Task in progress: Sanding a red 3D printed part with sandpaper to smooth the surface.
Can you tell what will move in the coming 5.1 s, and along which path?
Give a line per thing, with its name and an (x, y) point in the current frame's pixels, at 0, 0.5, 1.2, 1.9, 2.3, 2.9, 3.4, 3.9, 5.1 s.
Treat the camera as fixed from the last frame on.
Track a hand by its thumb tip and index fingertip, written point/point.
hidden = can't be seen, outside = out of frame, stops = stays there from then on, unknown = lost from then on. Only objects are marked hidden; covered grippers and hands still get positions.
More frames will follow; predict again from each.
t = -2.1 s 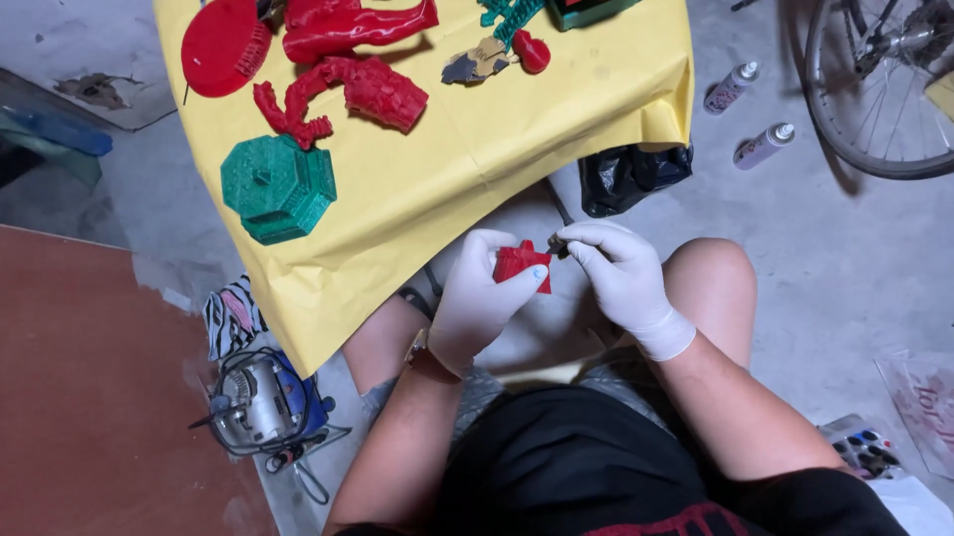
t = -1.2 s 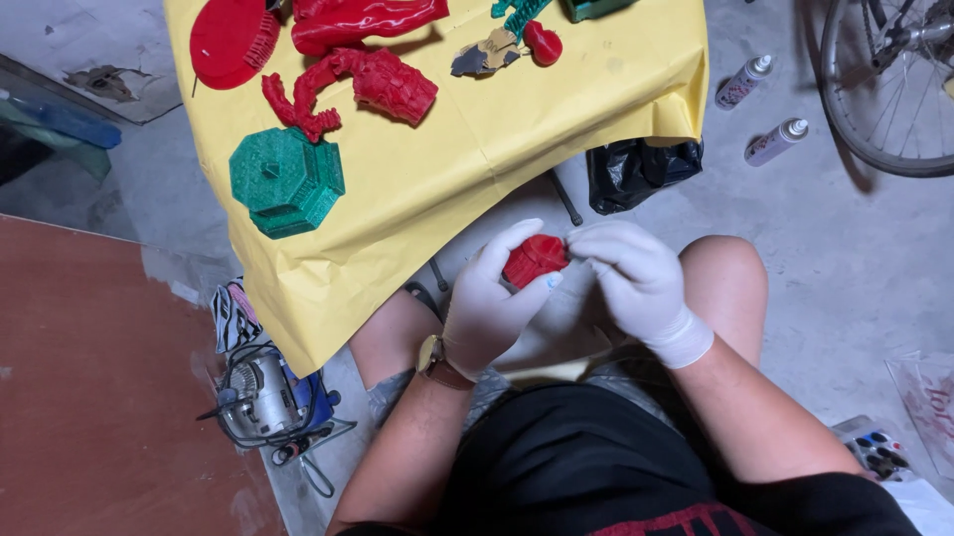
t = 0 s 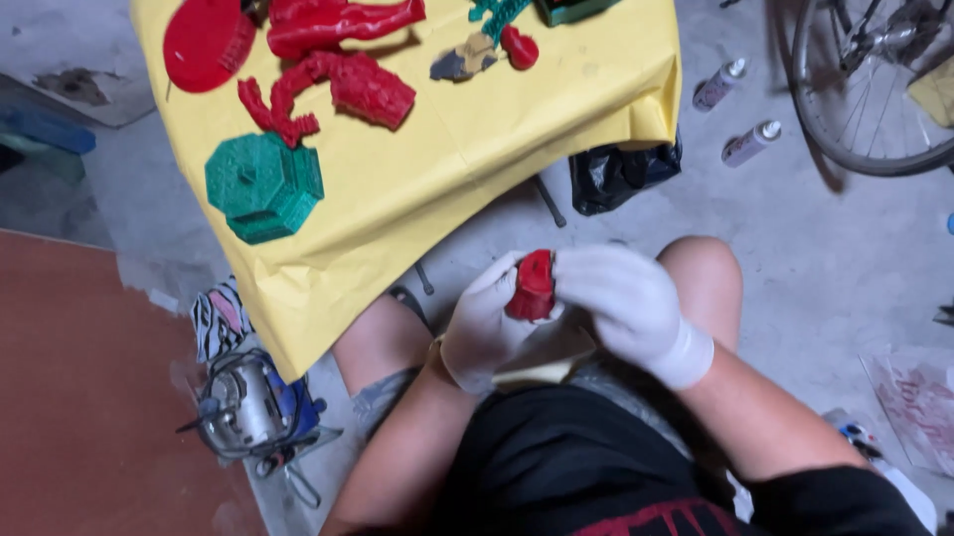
folded dark sandpaper piece: (555, 268) (546, 265) (560, 242) (576, 258) (580, 259) (576, 278) (561, 284) stops
left hand: (512, 269)/(527, 260) (512, 264)/(524, 259) (541, 283)/(514, 230) (511, 279)/(520, 231) (518, 287)/(525, 234) (532, 294)/(525, 230) (552, 300)/(536, 241) (575, 311)/(544, 247) (550, 312)/(539, 257)
right hand: (600, 322)/(554, 286) (573, 291)/(542, 272) (573, 228)/(560, 225) (586, 242)/(579, 227) (571, 264)/(582, 240) (577, 280)/(571, 272) (569, 288)/(561, 281) (581, 289)/(567, 274) (563, 319)/(557, 308)

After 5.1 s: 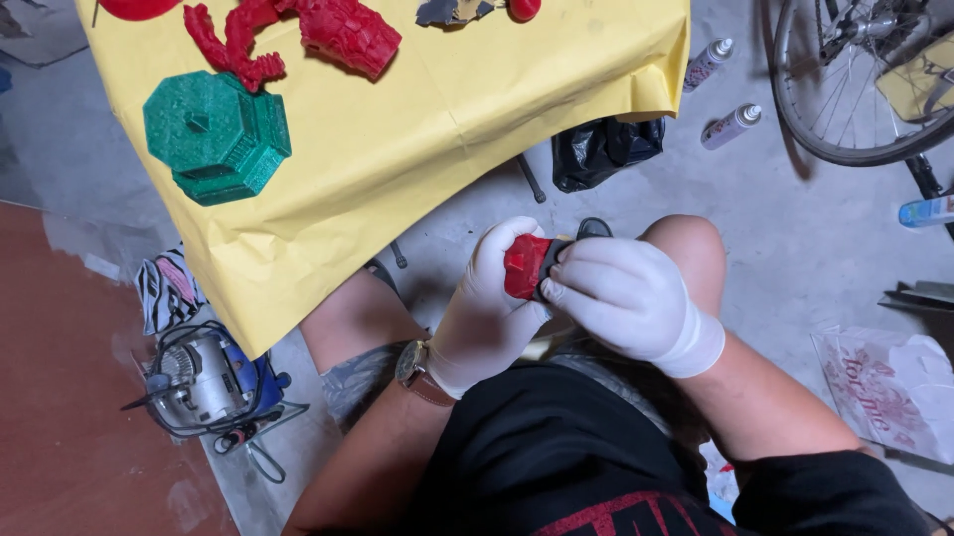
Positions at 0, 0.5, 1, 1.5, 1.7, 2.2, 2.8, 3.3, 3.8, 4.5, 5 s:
small red 3D printed part with peg: (528, 266) (528, 266) (526, 270) (537, 271) (536, 271) (532, 272) (532, 269) (549, 276) (542, 262) (538, 263) (540, 254)
folded dark sandpaper piece: (553, 264) (551, 263) (549, 265) (567, 266) (559, 271) (554, 267) (552, 267) (625, 223) (597, 279) (593, 273) (593, 268)
left hand: (540, 291)/(534, 231) (545, 296)/(534, 230) (545, 305)/(534, 232) (567, 311)/(545, 228) (555, 306)/(546, 233) (544, 304)/(536, 229) (544, 292)/(533, 226) (574, 319)/(556, 226) (560, 294)/(541, 214) (560, 285)/(539, 220) (554, 275)/(538, 209)
right hand: (559, 299)/(551, 287) (555, 299)/(543, 283) (557, 299)/(541, 284) (586, 302)/(568, 277) (570, 308)/(556, 289) (564, 305)/(549, 282) (561, 316)/(544, 300) (627, 222)/(622, 204) (555, 292)/(565, 274) (550, 286)/(562, 275) (554, 282)/(561, 267)

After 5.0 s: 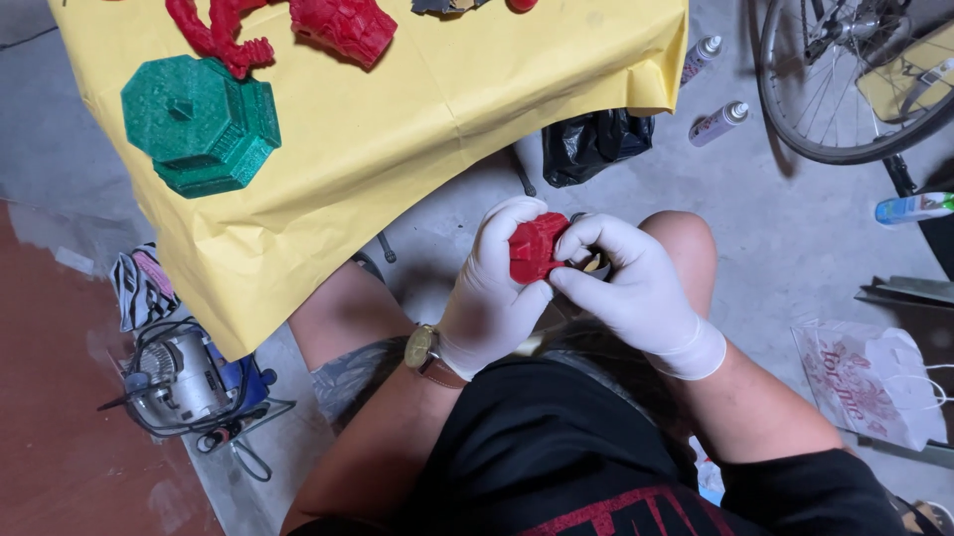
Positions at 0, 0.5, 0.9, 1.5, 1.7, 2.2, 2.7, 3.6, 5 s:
small red 3D printed part with peg: (538, 247) (532, 244) (535, 245) (535, 251) (542, 258) (546, 257) (540, 256) (538, 268) (546, 268)
folded dark sandpaper piece: (592, 262) (588, 279) (579, 276) (644, 231) (664, 217) (605, 264) (594, 247) (632, 221) (582, 266)
left hand: (552, 269)/(538, 201) (537, 254)/(523, 194) (536, 250)/(530, 198) (560, 295)/(542, 215) (558, 301)/(546, 214) (563, 298)/(559, 211) (554, 292)/(548, 215) (531, 300)/(565, 230) (565, 312)/(554, 220)
right hand: (552, 276)/(559, 261) (546, 272)/(550, 266) (543, 262)/(552, 268) (644, 196)/(643, 216) (628, 199)/(636, 210) (558, 274)/(567, 215) (567, 260)/(571, 202) (648, 201)/(640, 191) (594, 282)/(582, 281)

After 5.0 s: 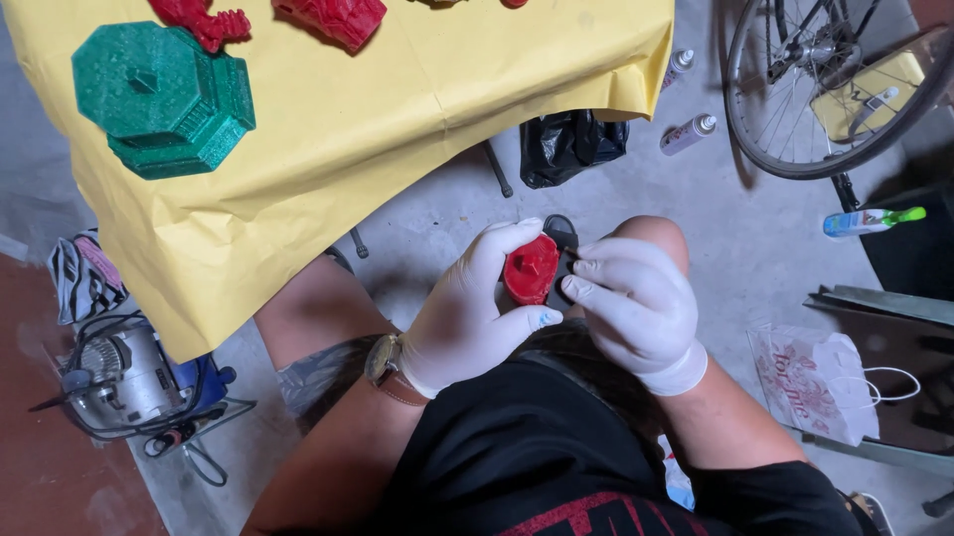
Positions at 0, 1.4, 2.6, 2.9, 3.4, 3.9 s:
folded dark sandpaper piece: (566, 270) (554, 285) (602, 235) (572, 270) (559, 269) (549, 275)
right hand: (578, 285)/(566, 284) (575, 321)/(558, 305) (609, 251)/(597, 246) (591, 287)/(572, 275) (581, 311)/(559, 283) (562, 321)/(544, 294)

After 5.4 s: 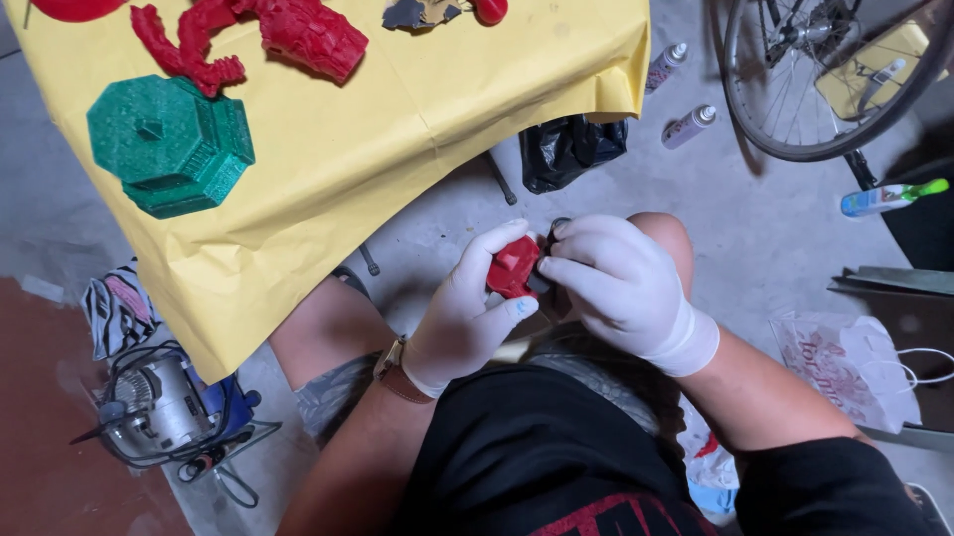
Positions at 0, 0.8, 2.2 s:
small red 3D printed part with peg: (514, 268) (509, 265) (494, 240)
folded dark sandpaper piece: (543, 268) (535, 267) (547, 237)
left hand: (531, 299)/(525, 222) (508, 292)/(516, 224) (514, 262)/(477, 201)
right hand: (563, 280)/(543, 263) (556, 261)/(536, 262) (545, 233)/(544, 222)

